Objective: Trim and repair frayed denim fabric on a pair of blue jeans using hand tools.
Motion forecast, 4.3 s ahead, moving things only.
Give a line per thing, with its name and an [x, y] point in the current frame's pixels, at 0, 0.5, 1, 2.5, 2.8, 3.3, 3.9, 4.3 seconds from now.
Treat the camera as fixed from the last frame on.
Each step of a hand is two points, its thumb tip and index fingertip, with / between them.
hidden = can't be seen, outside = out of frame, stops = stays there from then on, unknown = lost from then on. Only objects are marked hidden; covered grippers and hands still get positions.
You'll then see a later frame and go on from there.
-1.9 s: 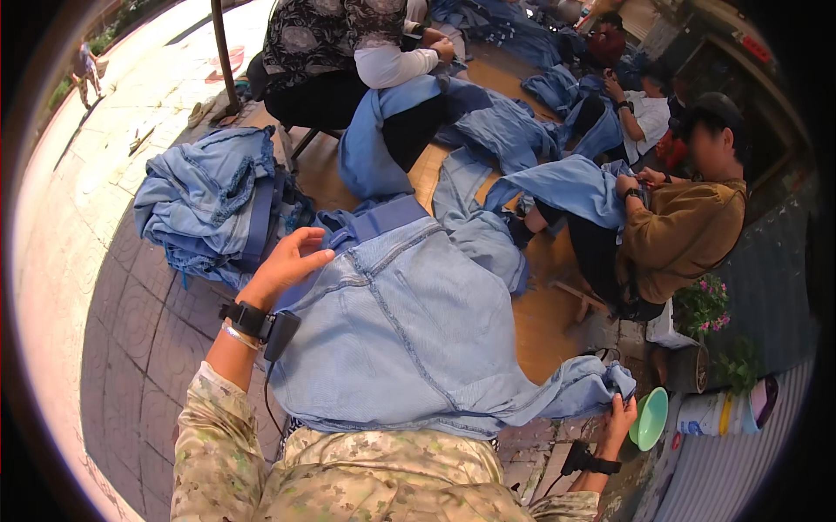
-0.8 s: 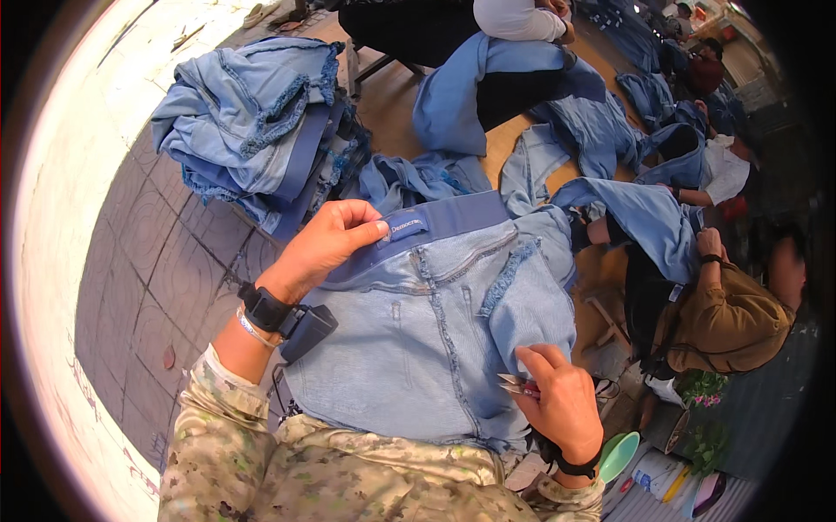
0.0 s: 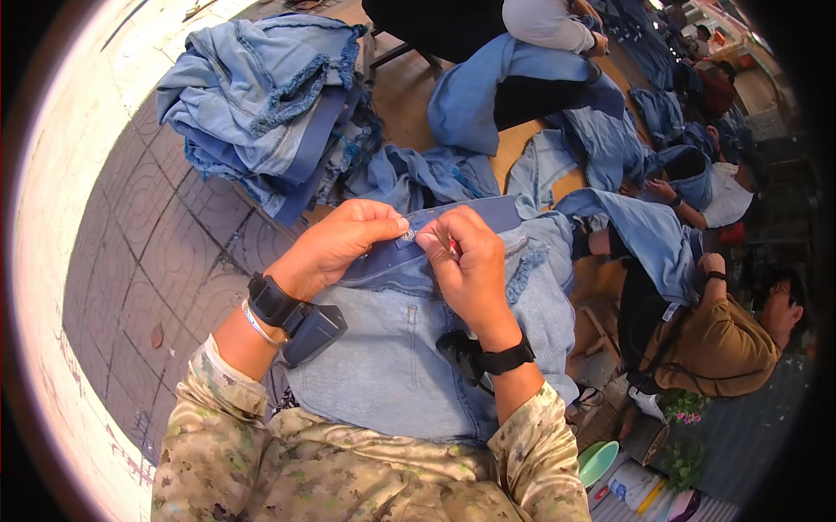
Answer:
light blue jeans with frayed hems: [405, 333] [409, 340] [408, 346] [448, 337] [471, 346] [486, 347] [512, 379] [543, 416]
red-handled thread snips: [444, 241] [463, 249] [439, 253] [555, 294] [684, 517] [606, 447] [558, 403] [590, 425]
left hand: [409, 224]/[406, 237] [408, 227]/[410, 239] [406, 228]/[408, 240] [403, 223]/[387, 242] [432, 210]/[423, 210] [455, 243]/[434, 235] [530, 279]/[527, 258] unknown
right hand: [426, 241]/[435, 238] [447, 258]/[459, 246] [434, 262]/[447, 249] [519, 286]/[511, 268] outside unknown

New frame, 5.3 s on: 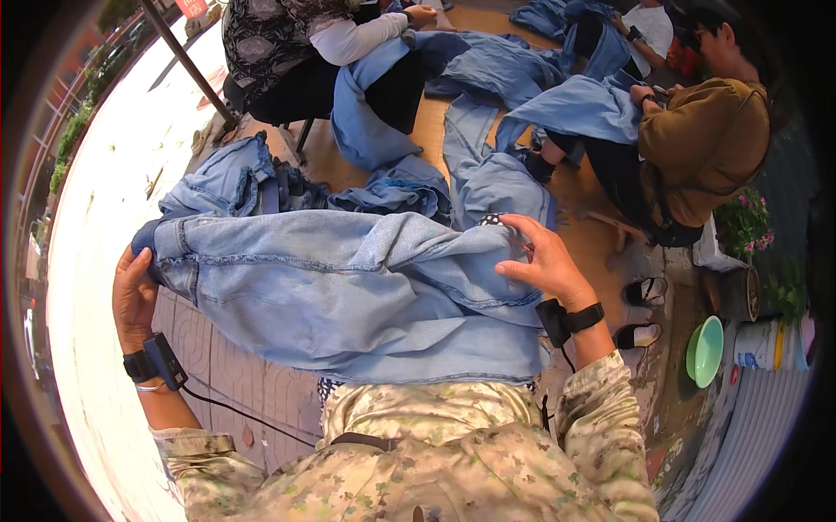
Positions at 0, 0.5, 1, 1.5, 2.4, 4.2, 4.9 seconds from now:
light blue jeans with frayed hems: [359, 290] [355, 296] [357, 272] [420, 214] [366, 274] [328, 251] [339, 279]
red-handled thread snips: [528, 251] [546, 269] [563, 288] [549, 283] [524, 275] [439, 122] [483, 248]
left hand: [143, 250]/[153, 229] [137, 255]/[148, 236] [136, 208]/[149, 190] [216, 267]/[219, 252] [276, 292]/[279, 281] [228, 282]/[234, 277] [269, 322]/[282, 315]
right hand: [501, 266]/[508, 220] [505, 328]/[514, 265] [552, 296]/[560, 270] [589, 319]/[580, 298] [509, 283]/[507, 256] [430, 141]/[425, 130] [470, 254]/[467, 256]

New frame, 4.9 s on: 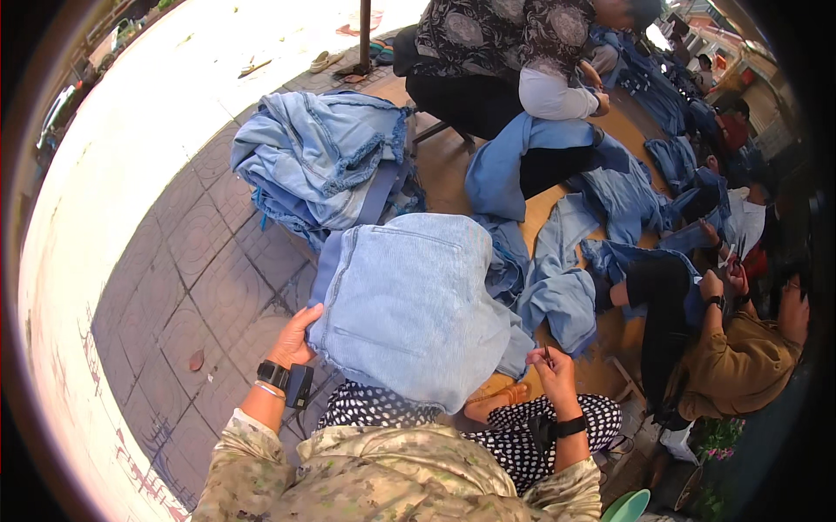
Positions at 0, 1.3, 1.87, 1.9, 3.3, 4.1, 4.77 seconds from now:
light blue jeans with frayed hems: [411, 307] [331, 301] [413, 342] [423, 350] [575, 389] [573, 416] [654, 442]
red-handled thread snips: [547, 358] hidden [589, 406] [603, 420] [667, 438] [676, 483] hidden
left hand: [317, 303]/[330, 300] [83, 232]/[107, 214] [165, 135]/[193, 126] [185, 120]/[213, 113] [580, 402]/[589, 366] [578, 450]/[593, 412] [501, 519]/[578, 381]
right hand: [535, 356]/[530, 356] [467, 309]/[473, 264] [555, 430]/[549, 405] [571, 444]/[563, 414] [646, 435]/[648, 416] [640, 470]/[676, 434] [741, 466]/[750, 398]

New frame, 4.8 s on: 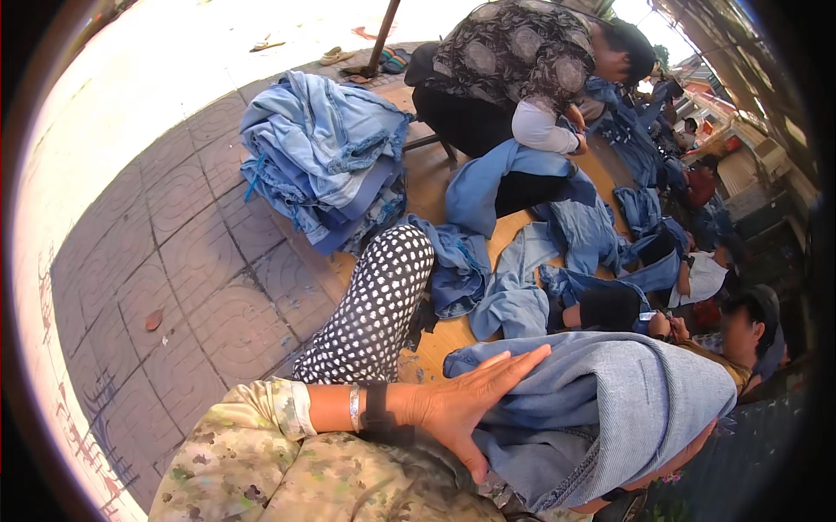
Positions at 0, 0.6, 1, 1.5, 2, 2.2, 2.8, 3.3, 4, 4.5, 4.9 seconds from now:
light blue jeans with frayed hems: [614, 405] [592, 351] [520, 257] [327, 139] [340, 134] [313, 150] [334, 148] [325, 144] [336, 138] [346, 138] [346, 138]
red-handled thread snips: hidden hidden hidden [600, 377] [584, 381] [577, 379] [564, 396] [565, 400] [564, 403] [563, 407] [564, 413]
left hand: [478, 480]/[546, 348] [528, 399]/[539, 369] [467, 174]/[495, 182] [291, 107]/[296, 111] [303, 82]/[303, 81] [265, 106]/[255, 112] [326, 139]/[317, 110] [324, 140]/[312, 115] [329, 158]/[324, 124] [457, 243]/[460, 223] [440, 256]/[439, 242]
right hand: [699, 431]/[698, 381] [699, 303]/[708, 277] [655, 318]/[660, 307] [590, 367]/[592, 361] [573, 375]/[572, 372] [566, 375]/[565, 372] [561, 389]/[562, 385] [563, 394]/[565, 391] [562, 397]/[565, 394] [562, 397]/[564, 395] [562, 404]/[564, 402]

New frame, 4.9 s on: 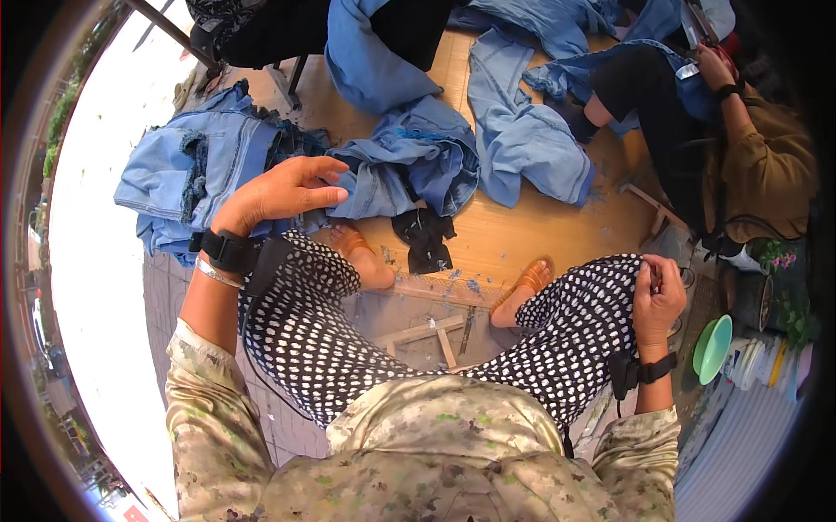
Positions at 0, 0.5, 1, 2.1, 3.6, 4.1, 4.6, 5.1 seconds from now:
red-handled thread snips: [654, 279] [660, 298] [655, 289] hidden [672, 274] [539, 334] [604, 211] [657, 181]
light blue jeans with navy waistband and white tag: [408, 163] [408, 163] [401, 160] [183, 301] [548, 209] [409, 260] [357, 272] [311, 325]
left hand: [341, 194]/[340, 171] [375, 211]/[369, 192] [346, 182]/[349, 172] unknown
right hand: [647, 265]/[648, 261] [654, 283]/[654, 279] [647, 273]/[647, 269] [479, 284]/[485, 247] [728, 199]/[727, 227] [553, 254]/[561, 262] [559, 208]/[553, 193] [447, 244]/[428, 221]

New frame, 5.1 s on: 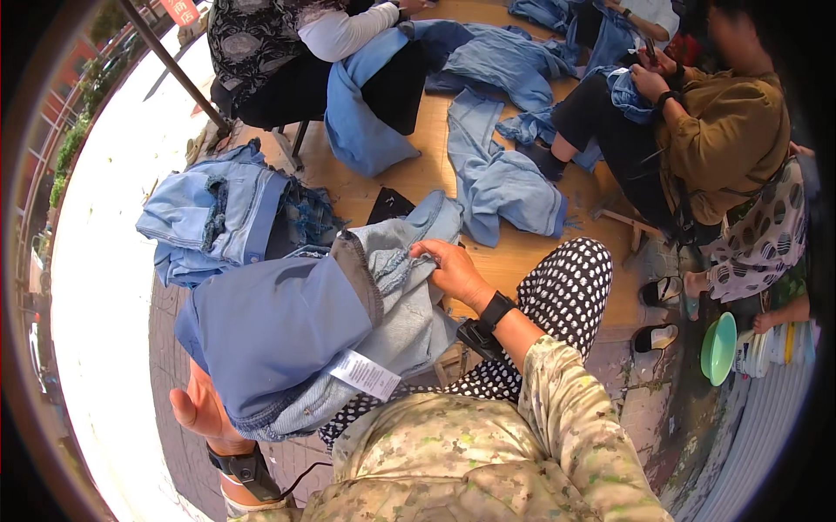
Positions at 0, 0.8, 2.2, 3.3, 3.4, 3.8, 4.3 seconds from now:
red-handled thread snips: [581, 179] [635, 135] [585, 250] [717, 165] [740, 176] [591, 324] [594, 333]
light blue jeans with navy waistband and white tag: [320, 326] [423, 144] [439, 287] [434, 156] [430, 137] [442, 275] [442, 278]
left hand: [172, 390]/[202, 319] [231, 120]/[239, 106] [304, 263]/[307, 259] [140, 113]/[156, 83] [99, 137]/[120, 85] [319, 326]/[319, 307] [326, 331]/[312, 290]
right hand: [432, 269]/[414, 251] [608, 132]/[608, 126] [566, 265]/[567, 260] [686, 144]/[692, 137] [711, 152]/[715, 145] [576, 321]/[579, 316] [584, 332]/[583, 323]

